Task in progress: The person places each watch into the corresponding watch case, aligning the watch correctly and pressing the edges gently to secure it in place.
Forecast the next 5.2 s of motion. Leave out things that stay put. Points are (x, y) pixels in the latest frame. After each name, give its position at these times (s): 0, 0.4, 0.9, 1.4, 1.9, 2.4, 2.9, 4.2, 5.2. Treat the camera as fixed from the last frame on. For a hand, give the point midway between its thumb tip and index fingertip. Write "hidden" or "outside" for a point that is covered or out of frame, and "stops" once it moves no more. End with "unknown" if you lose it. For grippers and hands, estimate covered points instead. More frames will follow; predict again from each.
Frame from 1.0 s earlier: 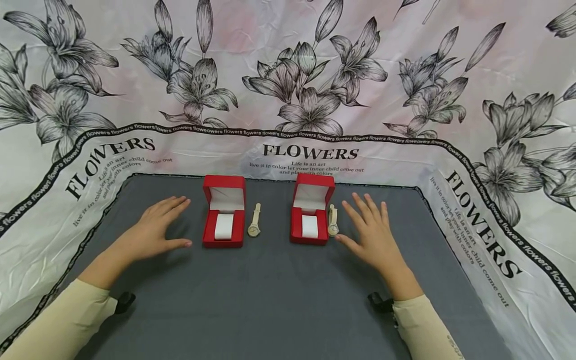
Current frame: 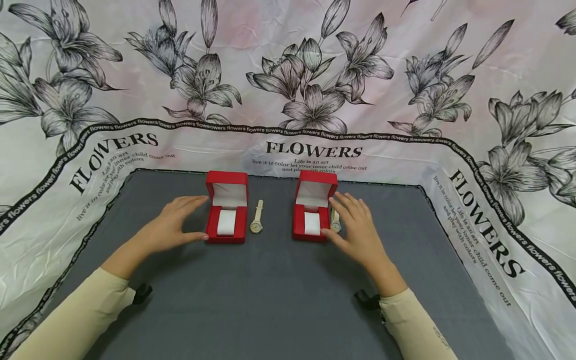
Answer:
white watch cushion: (226, 223) (226, 223) (226, 223) (226, 223) (226, 223) (226, 223) (227, 226) (226, 219) (241, 228)
cream wristwatch: (256, 225) (256, 225) (256, 225) (256, 225) (256, 225) (256, 225) (256, 225) (258, 225) (288, 236)
left hand: (213, 218) (219, 217) (224, 218) (229, 219) (230, 219) (231, 220) (232, 222) (229, 218) (245, 228)
right hand: (331, 215) (318, 219) (305, 220) (292, 223) (279, 223) (269, 223) (266, 227) (267, 220) (296, 233)

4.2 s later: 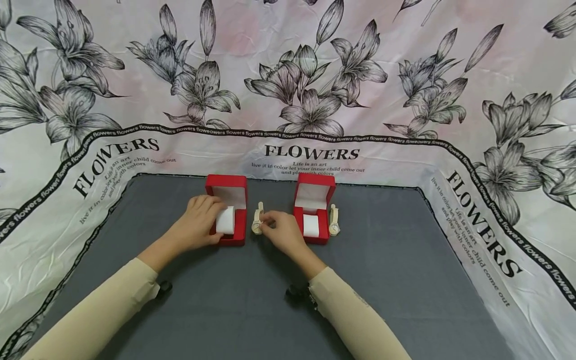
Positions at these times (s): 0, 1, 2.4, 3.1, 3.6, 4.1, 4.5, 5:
white watch cushion: (226, 221) (239, 230) (262, 257) (262, 259) (265, 263) (264, 264) (258, 253) (256, 247)
cream wristwatch: (257, 226) (285, 237) (282, 251) (275, 256) (275, 256) (273, 254) (266, 242) (262, 237)
left hand: (229, 219) (244, 230) (266, 255) (267, 256) (270, 260) (269, 261) (261, 251) (258, 245)
right hand: (265, 222) (293, 235) (289, 247) (282, 250) (282, 250) (282, 249) (277, 249) (272, 254)

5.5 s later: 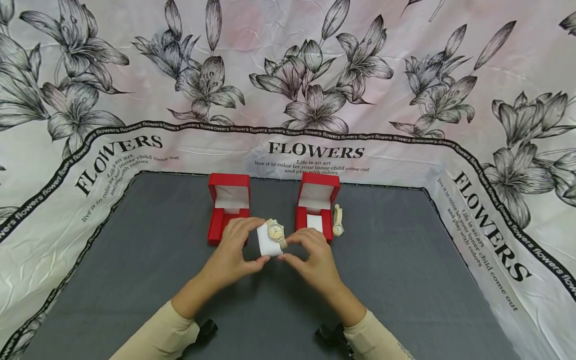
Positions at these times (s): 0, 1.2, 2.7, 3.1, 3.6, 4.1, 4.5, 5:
white watch cushion: (269, 240) (272, 236) (276, 245) (275, 244) (274, 246) (275, 243) (277, 243) (279, 246)
cream wristwatch: (276, 232) (279, 230) (283, 243) (281, 241) (282, 243) stops

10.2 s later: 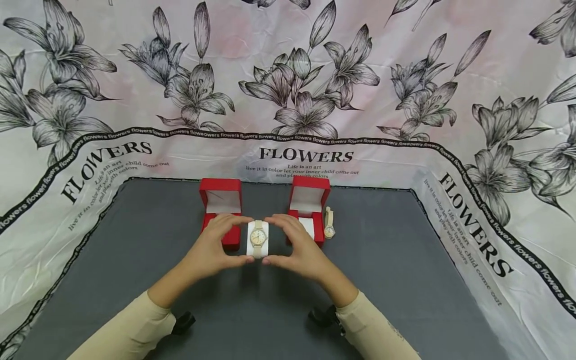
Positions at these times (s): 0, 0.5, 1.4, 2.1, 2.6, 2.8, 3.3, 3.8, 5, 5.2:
white watch cushion: (257, 240) (245, 228) (227, 224) (221, 223) (219, 225) stops
cream wristwatch: (258, 238) (246, 224) (226, 221) (221, 220) stops
left hand: (258, 239) (246, 227) (228, 223) (222, 222) stops
right hand: (269, 240) (257, 228) (238, 223) (232, 222) stops

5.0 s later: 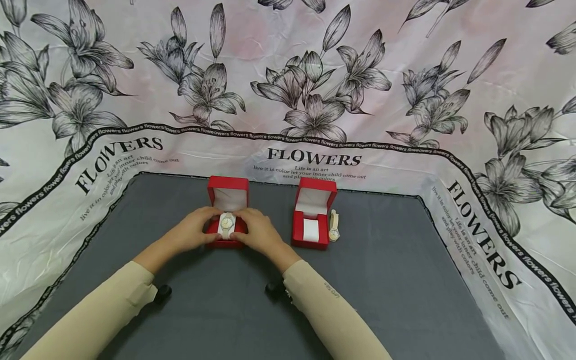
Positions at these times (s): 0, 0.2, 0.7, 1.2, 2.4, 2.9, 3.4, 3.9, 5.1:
red hinged watch box: (228, 214) (228, 214) (228, 214) (228, 214) (227, 215) (226, 215) (226, 216) (226, 221) (226, 227)
left hand: (227, 224) (228, 223) (220, 218) (207, 199) (220, 184) (220, 185) (219, 190) (217, 199) (215, 220)
right hand: (237, 223) (237, 223) (245, 215) (259, 197) (251, 186) (250, 188) (250, 193) (249, 202) (247, 220)

